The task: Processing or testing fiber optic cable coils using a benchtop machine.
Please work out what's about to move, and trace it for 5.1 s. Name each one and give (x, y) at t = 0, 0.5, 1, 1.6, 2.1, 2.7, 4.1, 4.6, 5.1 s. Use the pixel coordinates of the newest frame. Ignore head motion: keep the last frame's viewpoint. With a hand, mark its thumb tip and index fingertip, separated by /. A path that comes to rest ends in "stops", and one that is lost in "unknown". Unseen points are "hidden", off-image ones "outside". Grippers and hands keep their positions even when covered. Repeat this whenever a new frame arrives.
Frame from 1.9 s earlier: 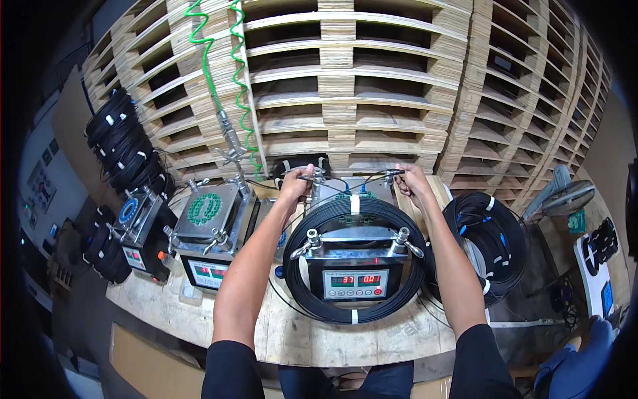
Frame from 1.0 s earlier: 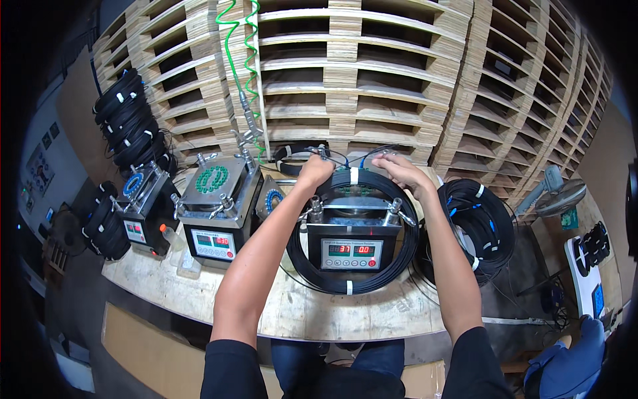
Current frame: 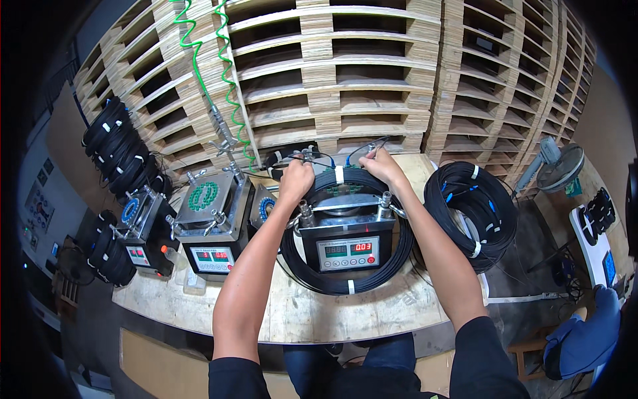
left hand: (306, 163)/(302, 164) (304, 163)/(297, 163) (286, 165)/(284, 163) (346, 154)/(345, 153) (344, 159)/(343, 159) (290, 141)/(292, 152) (309, 169)/(285, 159) (316, 165)/(306, 174) (316, 165)/(301, 169)
right hand: (358, 160)/(366, 161) (358, 165)/(362, 159) (365, 164)/(365, 162) (367, 164)/(365, 165) (365, 169)/(365, 159) (369, 160)/(376, 161) (370, 162)/(380, 158) (370, 164)/(375, 165) (372, 162)/(379, 155)

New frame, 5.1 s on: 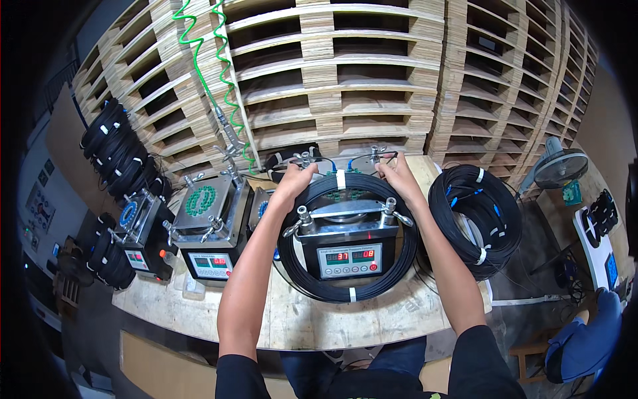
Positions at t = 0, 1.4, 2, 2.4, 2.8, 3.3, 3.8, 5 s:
left hand: (318, 168)/(303, 171) (315, 167)/(299, 161) (312, 167)/(294, 155) (320, 172)/(296, 153) (312, 170)/(294, 156) (310, 172)/(292, 145) (307, 169)/(289, 144) (308, 170)/(290, 153)
right hand: (376, 165)/(383, 158) (382, 163)/(384, 165) (380, 166)/(384, 178) (378, 166)/(382, 180) (377, 164)/(381, 177) (383, 164)/(391, 154) stops

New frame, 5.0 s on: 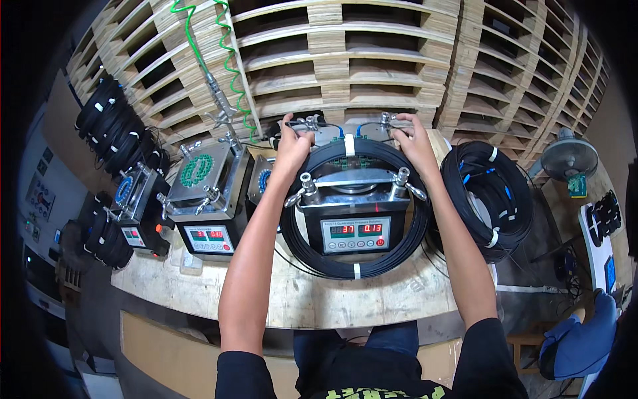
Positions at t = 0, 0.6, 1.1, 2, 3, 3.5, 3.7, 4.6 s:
right hand: (393, 134)/(397, 119) (392, 132)/(397, 119) (390, 129)/(394, 119) (382, 130)/(386, 122) (382, 125)/(382, 140) (393, 123)/(390, 135) (395, 122)/(390, 134) (394, 127)/(389, 131)

